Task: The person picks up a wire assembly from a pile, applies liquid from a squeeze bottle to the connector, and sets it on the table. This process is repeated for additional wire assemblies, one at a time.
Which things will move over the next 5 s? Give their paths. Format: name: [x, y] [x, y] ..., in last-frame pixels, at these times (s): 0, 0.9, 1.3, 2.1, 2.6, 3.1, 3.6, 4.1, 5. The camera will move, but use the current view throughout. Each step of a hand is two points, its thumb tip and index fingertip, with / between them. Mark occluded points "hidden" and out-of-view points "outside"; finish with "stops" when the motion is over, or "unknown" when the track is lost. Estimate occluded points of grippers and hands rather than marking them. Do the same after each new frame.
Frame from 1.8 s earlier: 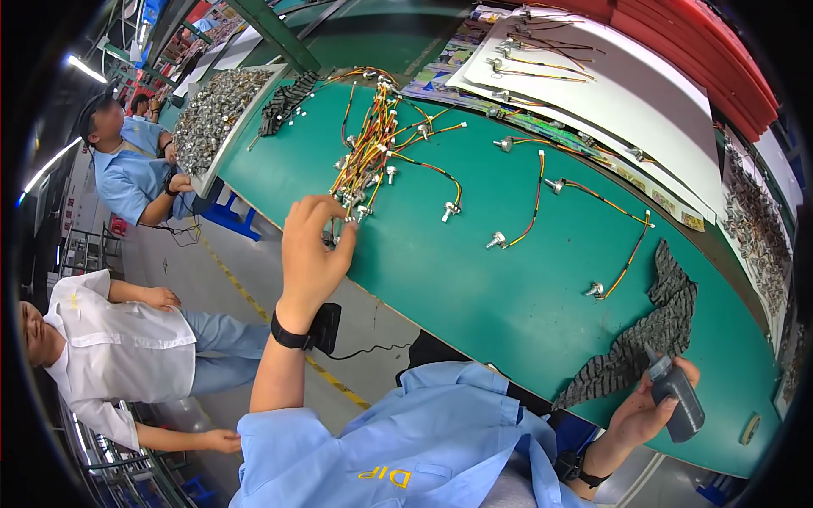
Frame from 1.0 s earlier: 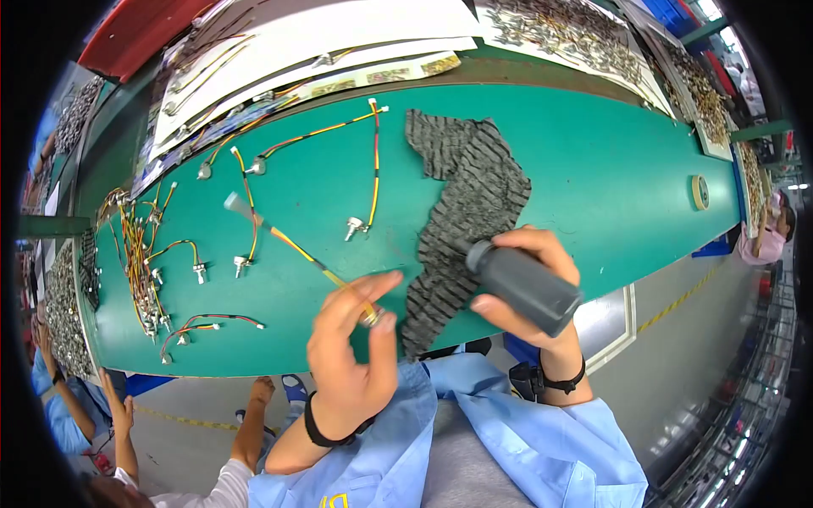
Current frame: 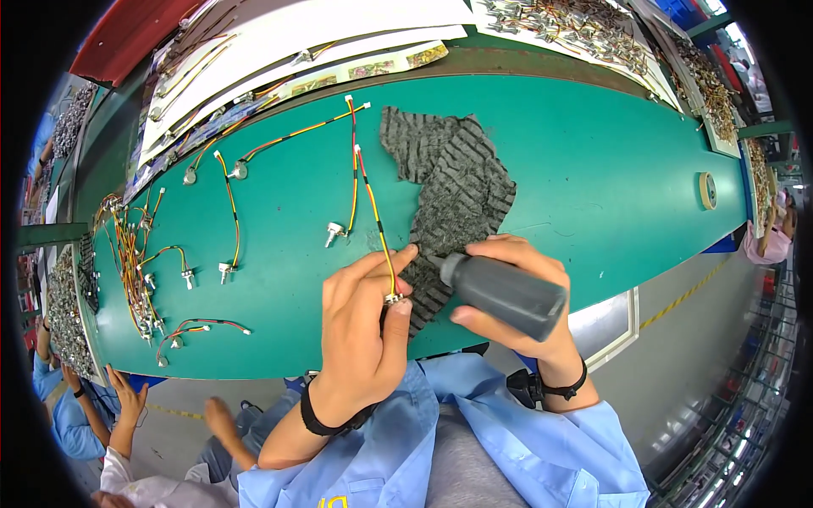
dark gray squeeze bottle: [502, 292] [430, 314] [489, 325] [469, 343] [471, 342] [471, 341] [472, 338] [474, 339] [504, 310]
potentiometer wire assembly: [380, 229] [331, 246] [352, 234] [356, 238] [357, 238] [355, 240] [351, 241] [349, 243] [341, 234]
left hand: [404, 303]/[407, 296] [372, 311]/[379, 286] [375, 312]/[381, 284] [376, 315]/[378, 285] [374, 317]/[377, 286] [373, 317]/[377, 289] [378, 315]/[376, 286] [377, 318]/[375, 289] [356, 318]/[363, 286]
right hand: [454, 313]/[471, 254] [394, 393]/[397, 268] [456, 379]/[465, 272] [419, 404]/[441, 297] [420, 402]/[444, 295] [419, 399]/[443, 293] [418, 395]/[440, 290] [418, 396]/[444, 292] [461, 369]/[481, 258]

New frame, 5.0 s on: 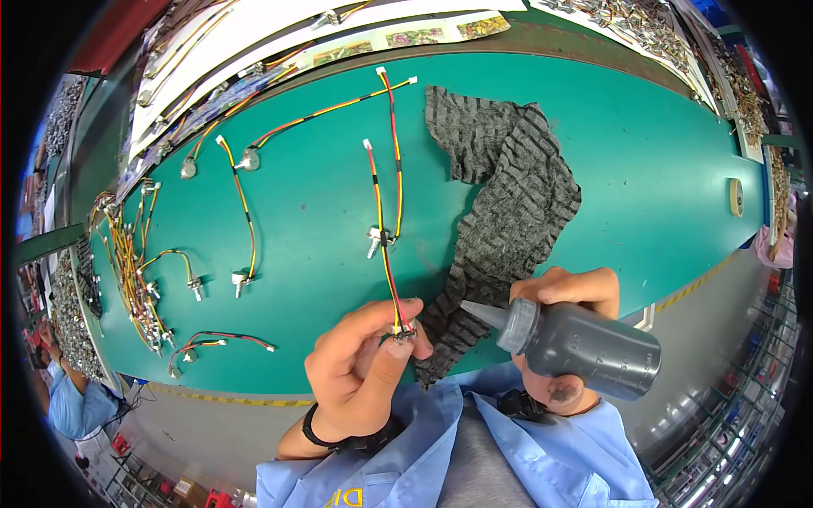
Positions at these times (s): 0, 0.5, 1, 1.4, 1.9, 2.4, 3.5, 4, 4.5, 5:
dark gray squeeze bottle: [578, 345] [569, 422] [571, 425] [598, 420] [570, 435] [571, 434] [576, 438] [609, 402] [628, 352] [666, 318]
potentiometer wire assembly: [384, 241] [382, 279] [390, 289] [405, 285] [396, 284] [400, 284] [406, 286] [412, 282] [348, 287] [596, 387]
left hand: [404, 341]/[411, 303] [410, 387]/[418, 351] [416, 397]/[426, 362] [418, 396]/[434, 358] [423, 395]/[435, 354] [425, 395]/[436, 358] [426, 395]/[442, 356] [423, 394]/[437, 350] [392, 370]/[400, 352] [410, 389]/[435, 393]
right hand: [534, 411]/[550, 279] [512, 494]/[539, 377] [505, 487]/[540, 380] [556, 500]/[592, 381] outside/[580, 394] outside/[585, 388] outside/[587, 394] [592, 491]/[624, 344] [643, 390]/[622, 275] [686, 337]/[663, 262]

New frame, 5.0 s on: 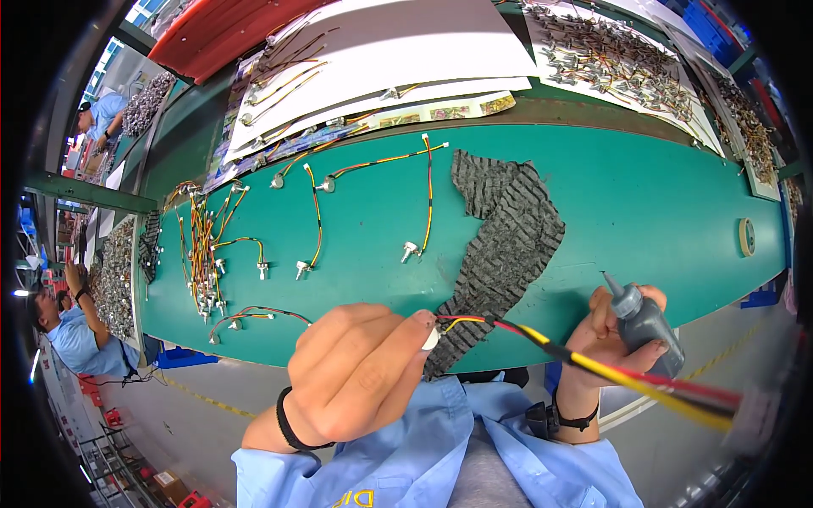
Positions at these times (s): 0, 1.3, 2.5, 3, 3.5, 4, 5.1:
dark gray squeeze bottle: [648, 330] [644, 329] [643, 332] [645, 327] [642, 335] [638, 391] [596, 392]
potentiometer wire assembly: [553, 348] [299, 20] [303, 23] [310, 15] hidden hidden hidden
left hand: [411, 336]/[422, 313] [264, 44]/[271, 34] [266, 37]/[270, 31] [278, 34]/[283, 29] [266, 26]/[264, 29] [459, 454]/[488, 456] [506, 438]/[509, 449]
right hand: [667, 344]/[643, 282] [661, 337]/[634, 299] [660, 342]/[644, 304] [665, 343]/[639, 301] [663, 355]/[647, 306] [672, 390]/[650, 382] [639, 401]/[591, 346]

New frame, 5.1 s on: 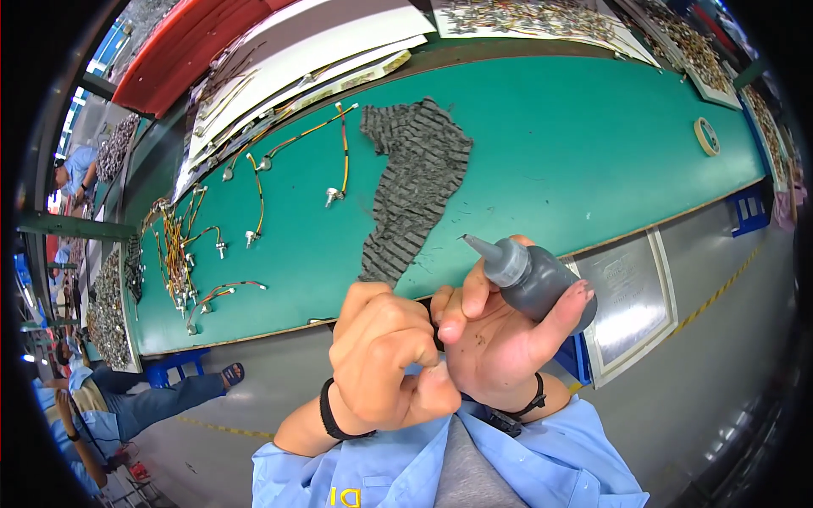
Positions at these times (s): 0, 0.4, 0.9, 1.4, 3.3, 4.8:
dark gray squeeze bottle: [539, 283] [505, 235] [458, 199] [457, 215] [405, 256] [418, 253]
potentiometer wire assembly: [262, 198] [262, 198] [262, 198] [265, 200] [336, 215] [334, 217]
left hand: [435, 346]/[431, 350] [299, 302]/[294, 300] [215, 314]/[206, 302] [259, 253]/[256, 236] [354, 279]/[349, 255] [355, 280]/[347, 259]
right hand: [603, 291]/[510, 228] [564, 226]/[471, 199] [475, 185]/[429, 174] [459, 208]/[443, 191] [362, 324]/[381, 226] [371, 321]/[394, 225]

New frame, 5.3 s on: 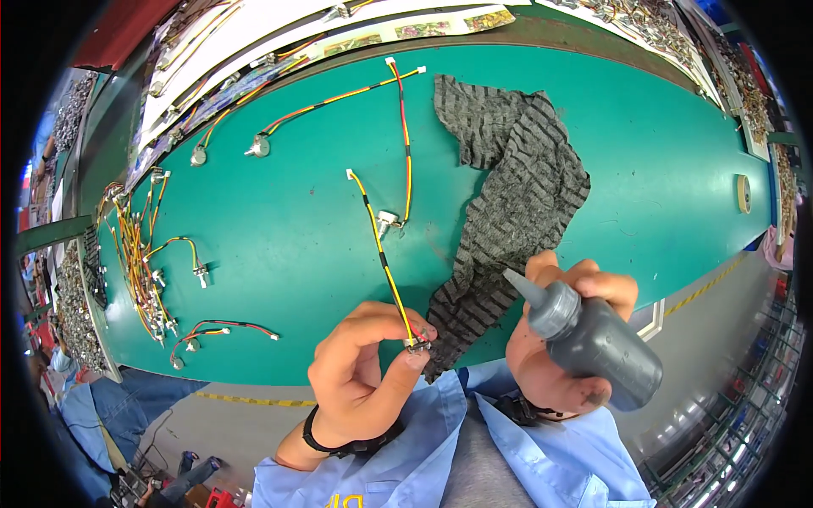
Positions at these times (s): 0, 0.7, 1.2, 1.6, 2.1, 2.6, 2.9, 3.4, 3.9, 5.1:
dark gray squeeze bottle: [594, 344] [603, 315] [608, 297] [613, 290] [608, 287] [599, 293] [631, 293] [635, 308] [576, 335] [636, 252]
potentiometer wire assembly: [382, 259] [351, 141] [329, 130] stops
potentiometer wire assembly: [221, 323] [221, 323] [221, 323] [221, 323] [267, 294] [239, 331] [197, 279] [426, 238] [427, 232] [477, 300]
left hand: [421, 352]/[411, 328] [315, 221]/[323, 198] [174, 336]/[164, 322] [191, 353]/[178, 341] [192, 348]/[183, 331] [189, 346]/[179, 333] [166, 345]/[146, 340] [411, 331]/[400, 327] [443, 342]/[458, 312] [474, 396]/[494, 381]
right hand: [585, 423]/[586, 280] [631, 335]/[567, 263] [646, 300]/[587, 246] [644, 289]/[583, 245] [639, 286]/[580, 235] [649, 309]/[585, 247] [673, 296]/[619, 260] [674, 312]/[600, 276] [605, 390]/[502, 286] [675, 248]/[638, 232]

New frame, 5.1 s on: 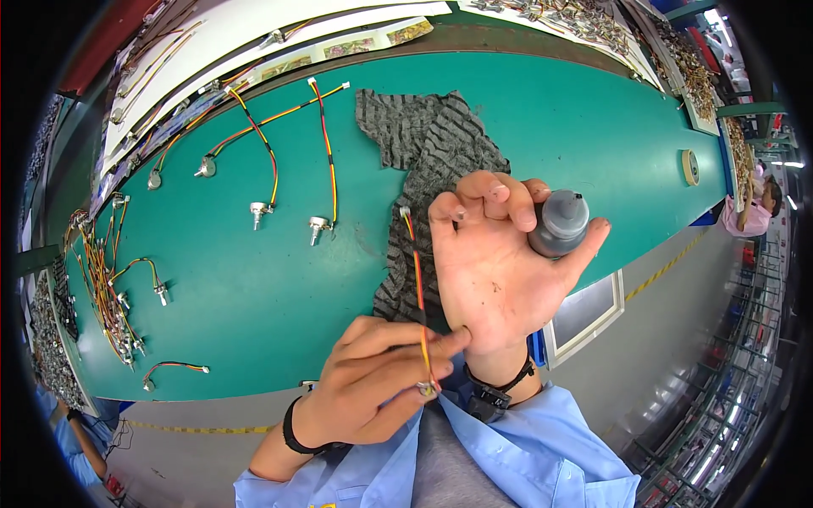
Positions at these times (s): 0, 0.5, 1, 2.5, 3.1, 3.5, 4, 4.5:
dark gray squeeze bottle: [559, 225] [573, 233] [505, 349] [485, 346] [532, 255] [510, 348] stops
potentiometer wire assembly: [420, 298] [420, 285] [351, 253] [373, 257] [365, 251] [375, 247] [374, 251] [372, 254]
left hand: [422, 386]/[437, 368] [420, 369]/[430, 350] [385, 340]/[380, 313] [384, 340]/[384, 332] [383, 340]/[378, 322] [392, 335]/[387, 313] unknown
right hand: [605, 218]/[552, 203] [625, 233]/[559, 213] [489, 430]/[471, 302] [436, 355]/[459, 305] [578, 252]/[491, 246] [514, 423]/[481, 301] [485, 438]/[481, 313] [487, 432]/[480, 313]

